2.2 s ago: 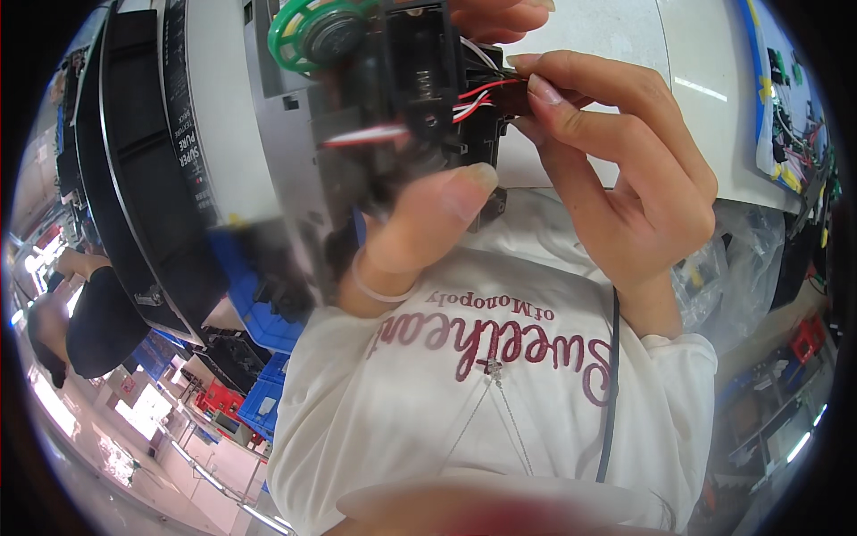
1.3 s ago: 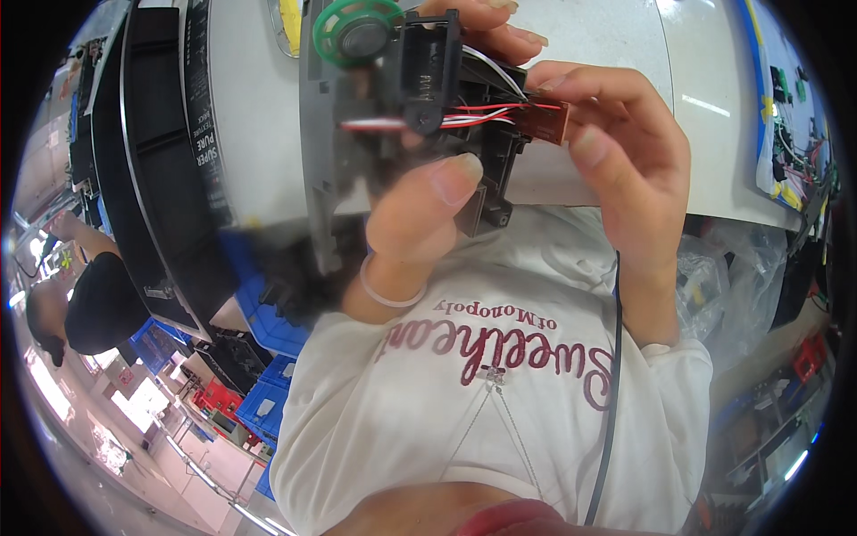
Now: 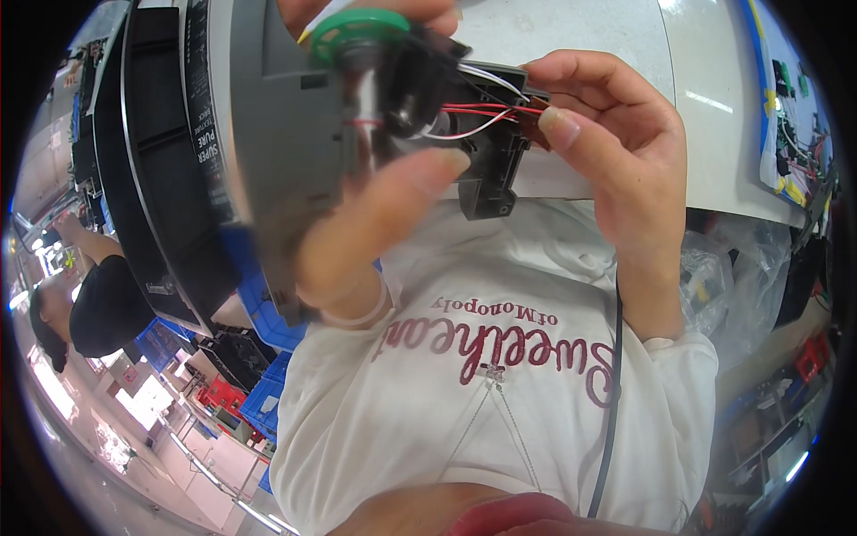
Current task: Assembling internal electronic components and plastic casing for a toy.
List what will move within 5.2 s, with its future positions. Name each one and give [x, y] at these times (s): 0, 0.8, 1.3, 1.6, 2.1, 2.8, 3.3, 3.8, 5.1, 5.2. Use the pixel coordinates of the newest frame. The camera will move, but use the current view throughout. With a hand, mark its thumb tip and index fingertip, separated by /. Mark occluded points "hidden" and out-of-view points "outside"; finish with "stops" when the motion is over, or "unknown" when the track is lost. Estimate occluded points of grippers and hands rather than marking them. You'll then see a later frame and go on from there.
gray plastic casing half with round speaker hole: [471, 137] [441, 107] [497, 136] [544, 172] [525, 114] [496, 94] [482, 97] [468, 104] [542, 140] [545, 140]
wired assembly with green speaker, battery holder, circuit board and gray bracket: [395, 107] [417, 173] [483, 219] [523, 211] [500, 192] [513, 183] [519, 163] [508, 167] [533, 207] [537, 208]
left hand: [433, 154]/outside [510, 197]/[394, 2] [533, 244]/[489, 30] [422, 46]/[496, 45] [349, 34]/[495, 29] [319, 57]/outside [378, 16]/outside [378, 31]/[507, 5] [410, 29]/[514, 19] [407, 30]/[512, 18]
right hand: [541, 120]/[527, 67] [548, 110]/[518, 83] [614, 84]/[565, 46] [538, 109]/[539, 54] [641, 155]/[630, 120] [576, 233]/[659, 154] [553, 189]/[590, 152] [554, 193]/[560, 146] [574, 145]/[540, 111] [574, 132]/[540, 101]

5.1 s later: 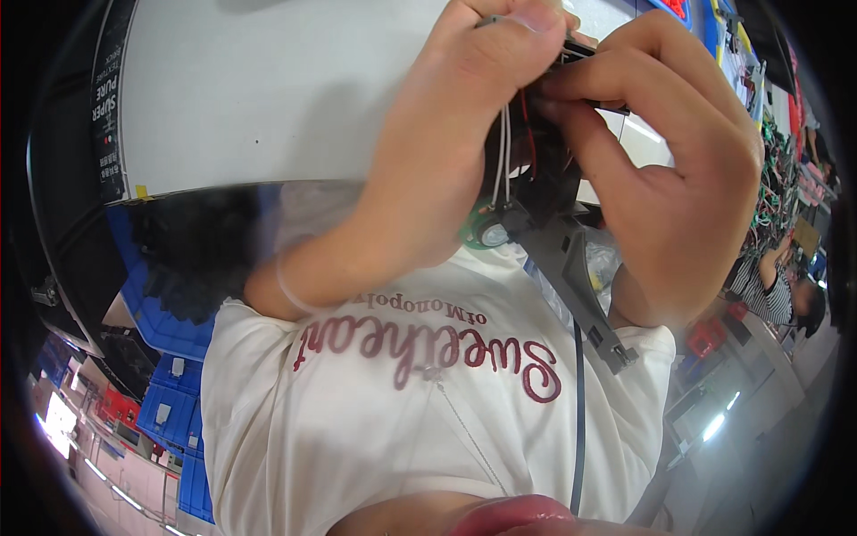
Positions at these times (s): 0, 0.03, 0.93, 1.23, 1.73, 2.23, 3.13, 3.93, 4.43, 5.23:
gray plastic casing half with round speaker hole: [538, 134] [542, 135] [530, 129] [524, 120] [510, 111] [527, 130] [513, 141] [554, 154] [569, 148] [478, 132]
wired assembly with green speaker, battery holder, circuit board and gray bracket: [525, 201] [528, 202] [523, 200] [515, 190] [506, 178] [517, 190] [506, 207] [537, 221] [526, 242] [484, 234]
left hand: outside/[535, 11] outside/[534, 10] outside/[576, 26] outside/[581, 32] outside/[550, 27] outside/[549, 35] [477, 29]/[532, 56] [518, 33]/[560, 71] [526, 37]/[562, 71] [445, 25]/[531, 34]
right hand: [573, 146]/[559, 109] [574, 134]/[561, 99] [605, 200]/[598, 126] [589, 45]/[588, 6] [614, 62]/[618, 3] [603, 93]/[591, 63] [586, 135]/[610, 96] [586, 138]/[640, 79] [551, 133]/[583, 63] [545, 91]/[571, 35]

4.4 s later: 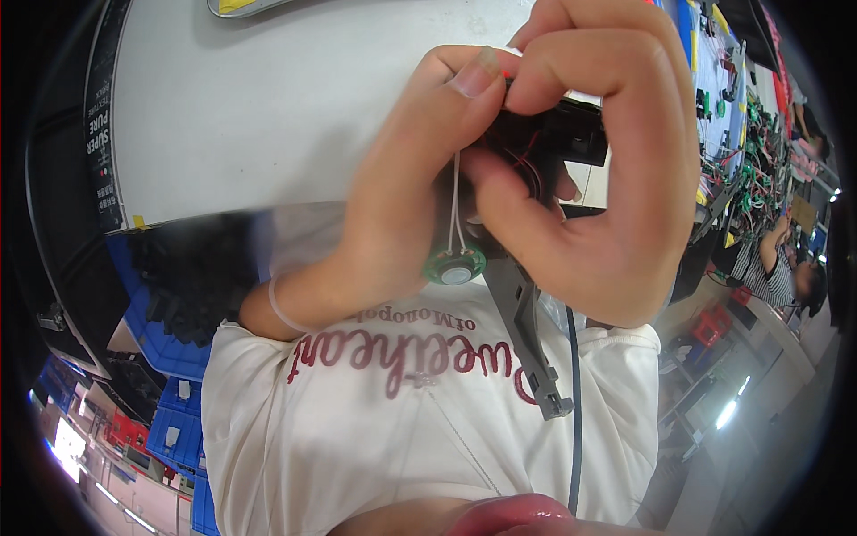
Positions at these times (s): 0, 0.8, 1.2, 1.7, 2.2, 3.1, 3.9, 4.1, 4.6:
gray plastic casing half with round speaker hole: [529, 150] [441, 144] [450, 131] [519, 116] [500, 59] [513, 131] [506, 100] [504, 102] [493, 100]
wired assembly with green speaker, battery holder, circuit board and gray bracket: [493, 248] [456, 243] [452, 234] [513, 219] [545, 324] [531, 178] [547, 166] [548, 154] [499, 157]
left hand: [469, 46]/[519, 73] [398, 44]/[488, 41] [408, 50]/[484, 43] [462, 31]/[563, 55] [482, 20]/[526, 31] outside/[539, 51] [465, 7]/[523, 47] [460, 13]/[521, 47] [464, 32]/[526, 55]
right hand: [512, 137]/[531, 64] [501, 96]/[519, 37] [521, 109]/[539, 53] [558, 107]/[589, 49] [514, 232]/[519, 227] [613, 64]/[604, 12] [604, 156]/[571, 112] [593, 168]/[570, 122] [542, 154]/[539, 107]

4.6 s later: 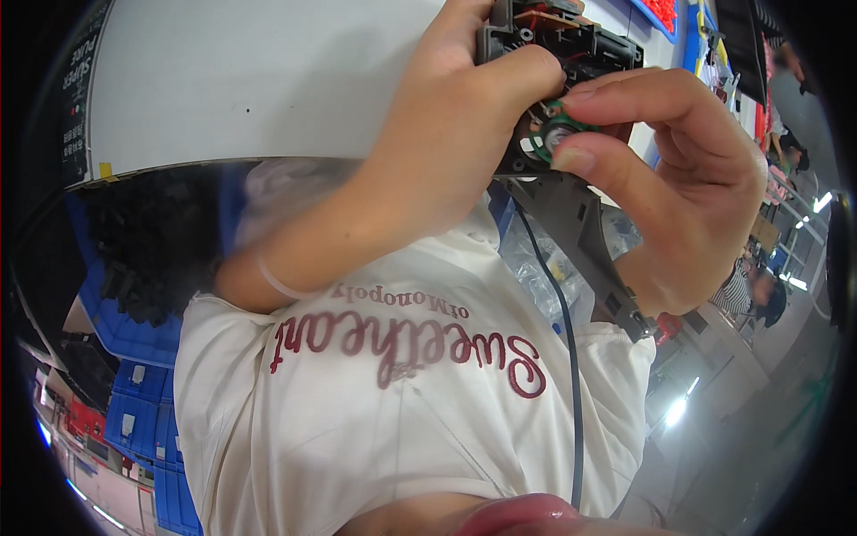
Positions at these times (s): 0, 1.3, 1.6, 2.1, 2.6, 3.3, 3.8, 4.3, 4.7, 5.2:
gray plastic casing half with round speaker hole: [556, 87] [543, 84] [551, 81] [551, 85] [538, 79] [561, 106] [561, 108] [549, 97] [568, 115] [576, 135]
wired assembly with green speaker, battery holder, circuit board and gray bracket: [552, 141] [562, 135] [560, 127] [563, 134] [546, 121] [555, 160] [553, 151] [543, 137] [555, 146] [564, 163]
left hand: [559, 19]/[587, 54] [508, 3]/[564, 8] outside/[594, 14] outside/[607, 25] [573, 138]/outside [578, 203]/[596, 18] [583, 181]/[569, 9] [585, 163]/outside [578, 175]/[578, 12] [568, 175]/[590, 31]
right hand: [588, 146]/[600, 104] [587, 158]/[584, 95] [577, 163]/[600, 107] [583, 174]/[607, 109] [616, 171]/[616, 117] [633, 190]/[561, 145] [653, 201]/[588, 137] [672, 202]/[668, 150] [636, 239]/[632, 216] [580, 255]/[567, 245]

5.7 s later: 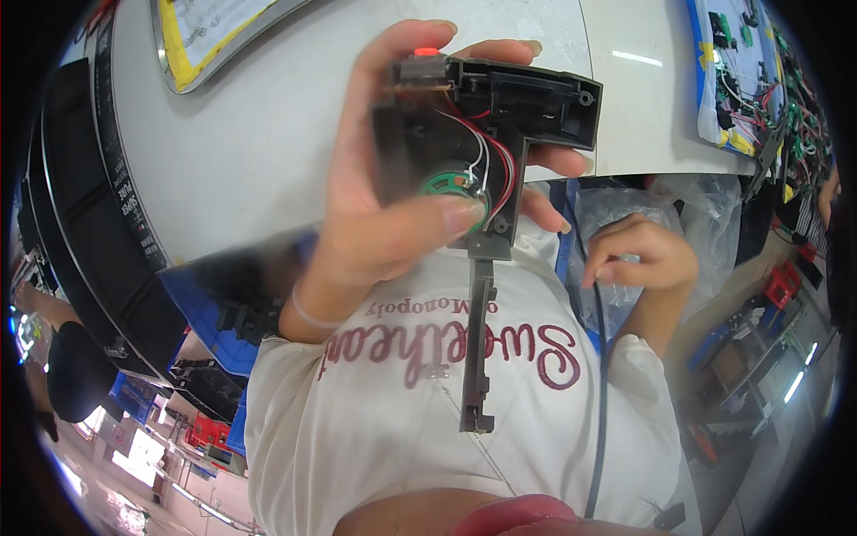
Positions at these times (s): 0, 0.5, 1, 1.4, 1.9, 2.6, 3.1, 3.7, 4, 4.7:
gray plastic casing half with round speaker hole: [469, 141] [505, 114] [489, 105] [488, 98] [447, 96] [296, 116] [334, 98] [372, 88] [395, 85] [362, 161]
wired assembly with green speaker, battery holder, circuit board and gray bracket: [469, 185] [512, 147] [498, 139] [499, 132] [459, 129] [314, 150] [357, 129] [398, 106] [420, 104] [384, 189]
gray plastic casing cover: hidden hidden hidden hidden hidden [605, 47] [580, 44] [359, 89] [467, 100] [462, 131]
left hand: [461, 207]/outside [501, 164]/outside [494, 148]/[477, 2] [494, 148]/[482, 2] [450, 150]/[445, 5] [283, 169]/[278, 28] [338, 136]/outside [424, 146]/outside [456, 166]/outside [290, 114]/outside
right hand: [610, 281]/[596, 276] [573, 175]/[580, 163] [565, 174]/[573, 161] [569, 158]/[578, 144] [587, 144]/[597, 128] [627, 86]/[660, 58] [560, 204]/outside [478, 315]/outside [547, 226]/outside [528, 232]/[355, 37]

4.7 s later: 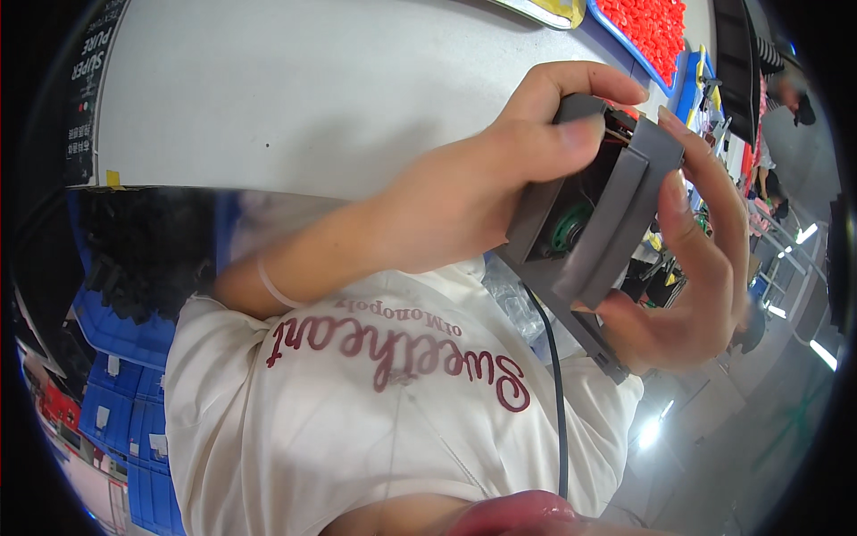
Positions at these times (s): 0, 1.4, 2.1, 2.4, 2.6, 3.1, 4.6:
gray plastic casing half with round speaker hole: [549, 194] [556, 166] [466, 236] [449, 244] [484, 182] hidden hidden
wired assembly with green speaker, battery holder, circuit board and gray bracket: [569, 225] [583, 339] [432, 370] [407, 380] [434, 281] [124, 394] hidden
gray plastic casing cover: [619, 214] [601, 179] [501, 253] [480, 268] [538, 189] [49, 171] hidden
left hand: [606, 161]/[633, 93] [635, 257]/[617, 93] [486, 336]/[500, 215] [482, 325]/[488, 230] [416, 273]/[417, 131] unknown
right hand: [587, 272]/[658, 166] [566, 285]/[628, 158] [535, 311]/[533, 193] [512, 290]/[517, 197] [577, 122]/[522, 115] [463, 9]/[345, 62] [431, 97]/[403, 81]

